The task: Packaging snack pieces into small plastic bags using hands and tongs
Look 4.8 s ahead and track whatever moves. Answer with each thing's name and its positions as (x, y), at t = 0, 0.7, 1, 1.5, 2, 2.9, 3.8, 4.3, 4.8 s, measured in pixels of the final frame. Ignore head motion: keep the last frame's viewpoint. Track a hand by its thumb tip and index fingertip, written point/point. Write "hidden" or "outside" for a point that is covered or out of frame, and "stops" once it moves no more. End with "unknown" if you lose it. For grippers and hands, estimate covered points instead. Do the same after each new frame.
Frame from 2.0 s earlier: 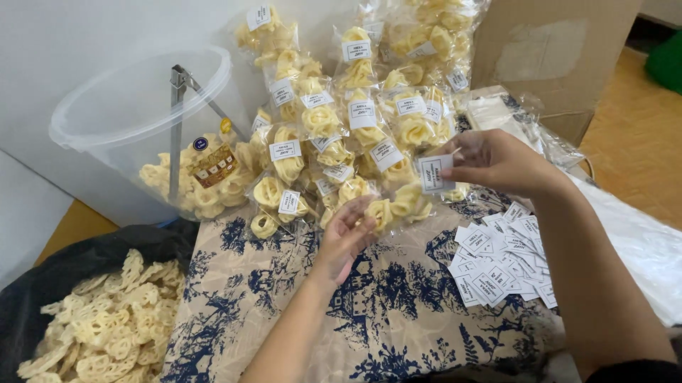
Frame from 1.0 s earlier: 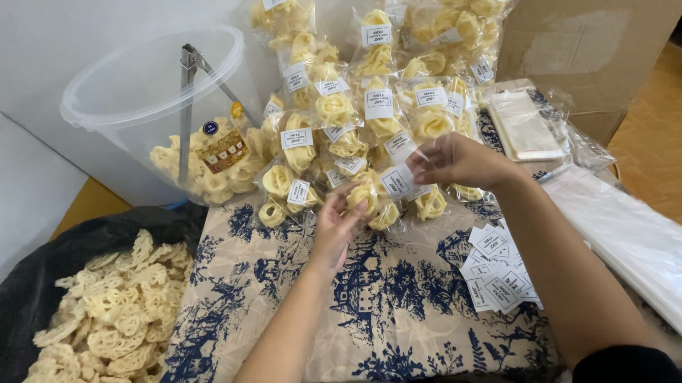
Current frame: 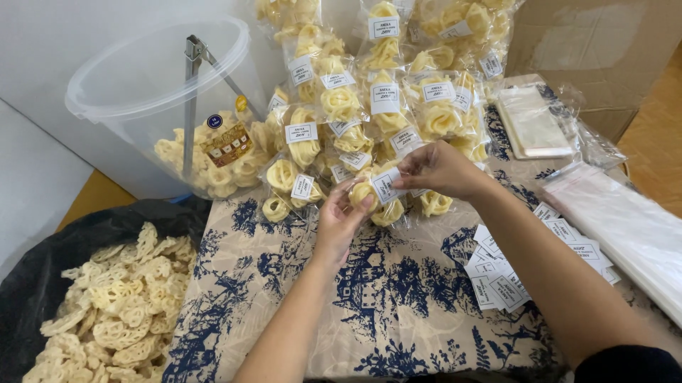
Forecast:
small clear bag filled with yellow snacks: (375, 188) (379, 185) (381, 181) (359, 156) (383, 161) (347, 201) (353, 163) (371, 62) (355, 42)
white printed paper label: (388, 185) (375, 193) (371, 192) (342, 175) (372, 184) (345, 221) (355, 184) (367, 85) (354, 38)
left hand: (371, 200)/(362, 184) (374, 202)/(362, 185) (367, 197)/(362, 179) (338, 184)/(340, 169) (347, 189)/(345, 170) (319, 183)/(322, 185) (351, 190)/(321, 167) (373, 207)/(345, 169) (381, 221)/(404, 202)
right hand: (398, 195)/(400, 182) (392, 191)/(389, 179) (405, 179)/(401, 166) (411, 138)/(415, 123) (411, 130)/(415, 126) (373, 171)/(369, 168) (366, 196)/(383, 152) (380, 104)/(400, 69) (364, 50)/(384, 24)

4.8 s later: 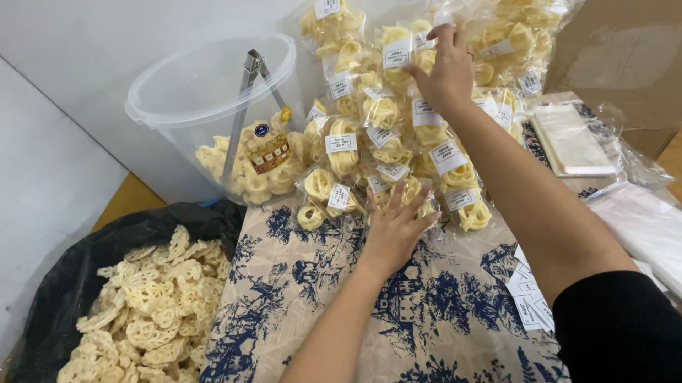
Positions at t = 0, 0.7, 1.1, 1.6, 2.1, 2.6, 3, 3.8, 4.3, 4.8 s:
empty clear plastic bag: hidden hidden hidden (672, 263) outside outside (629, 114) (438, 208) (430, 212) (431, 214)
left hand: (419, 232)/(444, 214) (431, 241)/(446, 219) (431, 241)/(450, 213) (442, 229)/(444, 197) (437, 228)/(442, 202) (438, 227)/(442, 200) (442, 231)/(426, 193) (420, 214)/(421, 207) (415, 219)/(416, 215) (414, 227)/(408, 224)
right hand: (406, 65)/(429, 41) (407, 114)/(406, 80) (423, 94)/(424, 71) (641, 199)/(654, 191) (674, 215)/outside outside (630, 153)/(615, 112) (453, 197)/(461, 189) (442, 197)/(433, 188) (446, 205)/(436, 180)

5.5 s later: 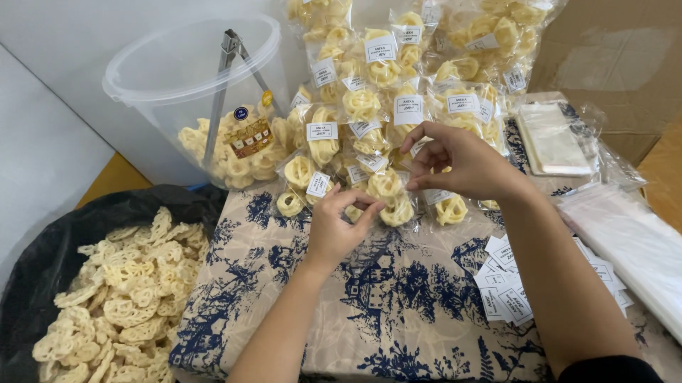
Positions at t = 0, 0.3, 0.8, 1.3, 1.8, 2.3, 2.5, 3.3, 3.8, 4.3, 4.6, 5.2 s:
empty clear plastic bag: (396, 200) (396, 199) (401, 202) (404, 204) (394, 208) (381, 198) (385, 197) (393, 175) (387, 177) (390, 177) (386, 176) (380, 172)
left hand: (386, 206)/(379, 207) (385, 208)/(380, 207) (391, 211)/(384, 210) (392, 215)/(385, 212) (392, 213)/(386, 209) (381, 202)/(375, 201) (381, 205)/(374, 201) (361, 196)/(359, 187) (354, 195)/(351, 186) (366, 195)/(360, 186) (362, 194)/(355, 184) (356, 187)/(350, 181)
right hand: (410, 197)/(401, 157) (418, 185)/(399, 151) (425, 193)/(404, 145) (429, 198)/(405, 148) (397, 211)/(396, 161) (393, 172)/(392, 178) (399, 183)/(399, 177) (456, 133)/(450, 145) (461, 143)/(433, 154) (435, 168)/(431, 145) (459, 122)/(429, 149) (423, 139)/(431, 129)

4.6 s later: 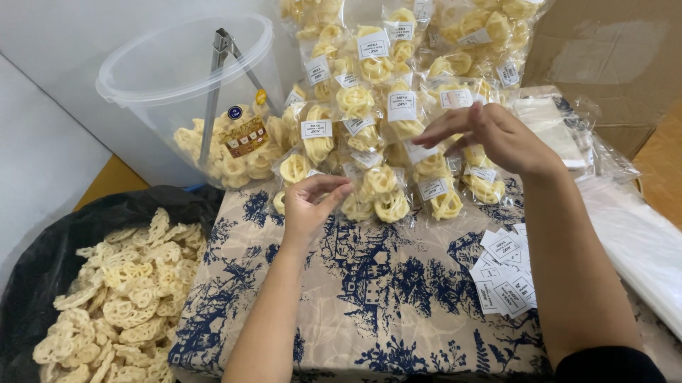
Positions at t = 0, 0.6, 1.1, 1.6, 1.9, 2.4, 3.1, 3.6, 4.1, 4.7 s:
empty clear plastic bag: (380, 171) (375, 168) (373, 167) (370, 173) (370, 170) (366, 168) (367, 169) (366, 169) (338, 155) (285, 185)
left hand: (358, 190)/(351, 180) (352, 183)/(346, 178) (356, 186)/(351, 180) (330, 178)/(341, 174) (329, 178)/(339, 173) (317, 176)/(322, 172) (322, 179)/(324, 162) (346, 194)/(331, 157) (300, 186)/(325, 150) (262, 166)/(267, 152)
right hand: (452, 116)/(424, 144) (418, 134)/(425, 124) (405, 152)/(404, 139) (427, 133)/(411, 149) (430, 136)/(397, 128) (447, 145)/(410, 127) (447, 142)/(410, 124) (452, 144)/(416, 127) (404, 155)/(374, 132) (349, 185)/(321, 183)

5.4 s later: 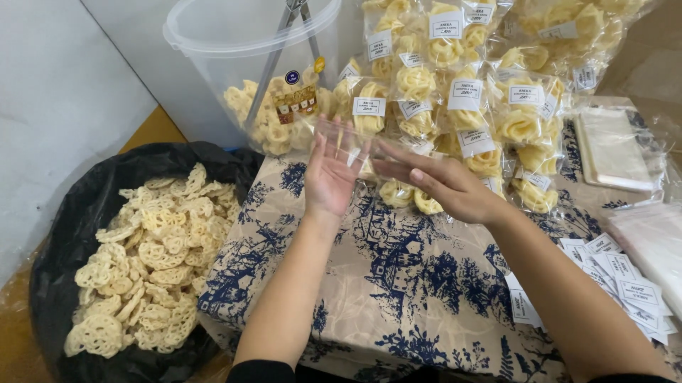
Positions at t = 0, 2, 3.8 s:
empty clear plastic bag: (346, 149) (284, 173) (302, 168)
metal tongs: (280, 48) (290, 42) (515, 203)
left hand: (316, 134)/(325, 117) (250, 154)/(262, 152) (257, 152)/(268, 143)
right hand: (408, 170)/(376, 147) (382, 46)/(409, 40) (607, 226)/(609, 211)

